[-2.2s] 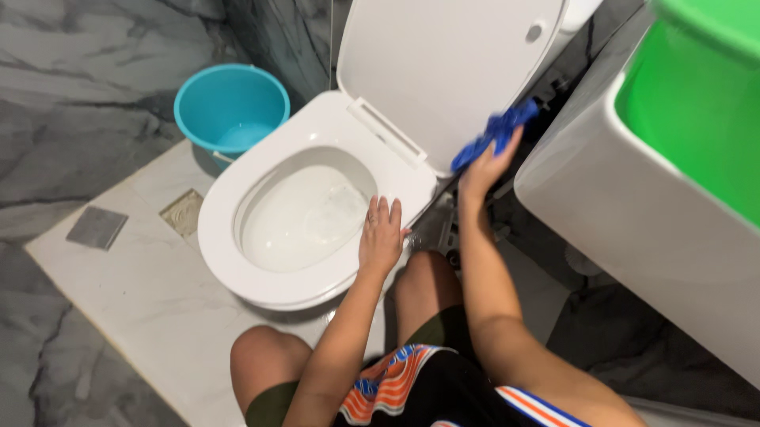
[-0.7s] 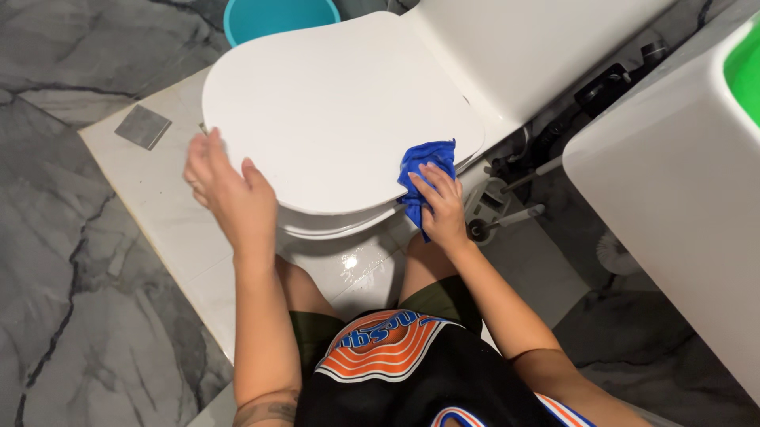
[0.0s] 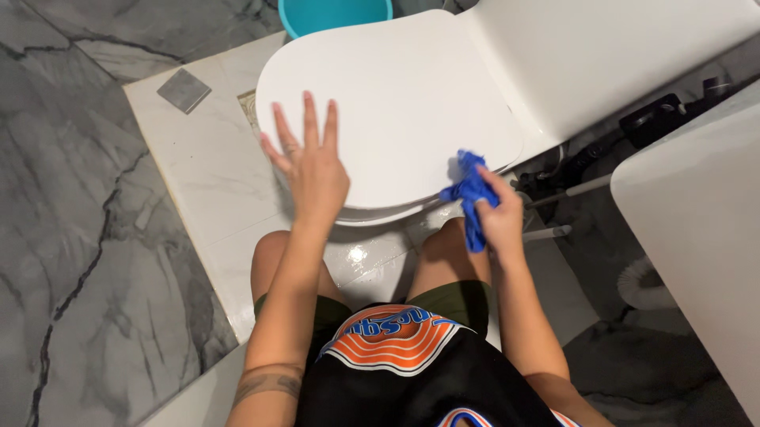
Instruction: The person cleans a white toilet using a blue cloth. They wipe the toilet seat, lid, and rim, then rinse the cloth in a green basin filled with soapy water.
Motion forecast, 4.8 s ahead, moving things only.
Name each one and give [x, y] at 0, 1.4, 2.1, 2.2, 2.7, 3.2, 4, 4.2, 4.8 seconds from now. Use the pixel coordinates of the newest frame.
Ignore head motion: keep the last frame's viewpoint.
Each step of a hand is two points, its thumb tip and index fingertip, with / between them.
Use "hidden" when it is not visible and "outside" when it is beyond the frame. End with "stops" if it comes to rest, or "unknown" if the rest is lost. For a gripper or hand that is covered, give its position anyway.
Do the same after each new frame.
blue cloth: [471, 196] [434, 108] [484, 23] [476, 21] outside hidden hidden outside outside
left hand: [319, 162]/[332, 103] [339, 142]/[312, 116] [374, 77]/[347, 31] [394, 56]/[353, 1] outside unknown
right hand: [479, 199]/[477, 168] [421, 130]/[417, 102] [469, 35]/[472, 17] [472, 1]/outside unknown

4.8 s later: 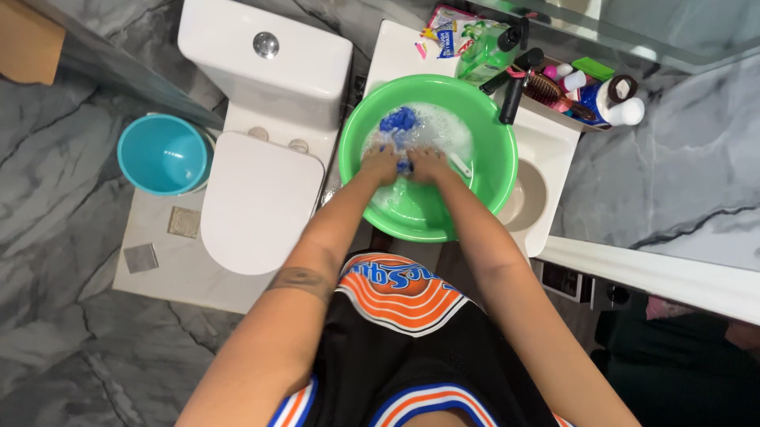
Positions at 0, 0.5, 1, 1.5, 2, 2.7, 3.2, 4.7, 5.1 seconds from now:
blue cloth: [399, 133] [401, 150] [453, 132] [419, 141] [384, 156] [412, 142] [461, 80] [416, 161] [417, 172]
small white scrub brush: [457, 163] [457, 163] [457, 163] [457, 163] [457, 163] [457, 163] [457, 163] [440, 125] [437, 128]
left hand: [397, 176]/[403, 155] [415, 155]/[413, 144] [433, 160]/[420, 151] [410, 168]/[403, 148] [396, 156]/[390, 140] [422, 150]/[416, 131] [408, 161]/[405, 153] [414, 170]/[408, 165] [436, 177]/[429, 160]
right hand: [404, 180]/[408, 152] [417, 155]/[413, 138] [480, 112]/[501, 104] [439, 113]/[451, 110] [406, 147]/[397, 133] [434, 111]/[434, 111] [543, 64]/[538, 57] [462, 141]/[470, 142] [457, 137]/[454, 128]

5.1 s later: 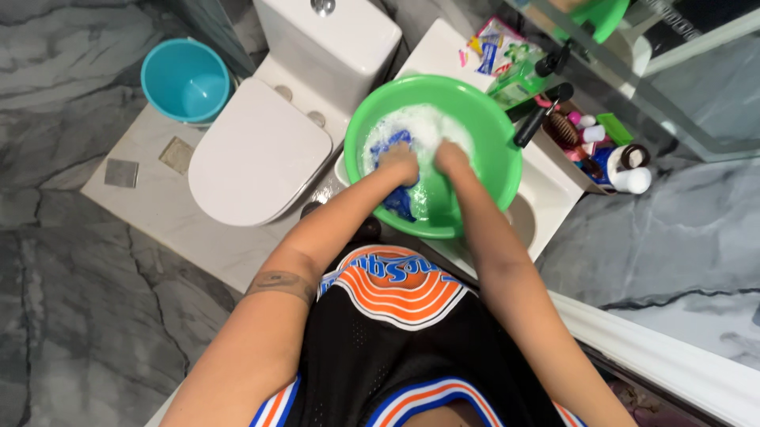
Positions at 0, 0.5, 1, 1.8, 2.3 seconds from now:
blue cloth: [395, 173] [401, 175] [384, 181] [339, 173] [339, 173]
small white scrub brush: [427, 136] [423, 134] [431, 138] [263, 128] [271, 129]
left hand: [409, 174]/[409, 160] [408, 164]/[412, 148] [384, 162]/[391, 145] [243, 158]/[243, 144] [254, 170]/[250, 155]
right hand: [441, 154]/[442, 147] [441, 151]/[440, 158] [432, 159]/[436, 158] [264, 136]/[264, 142] [275, 127]/[282, 135]

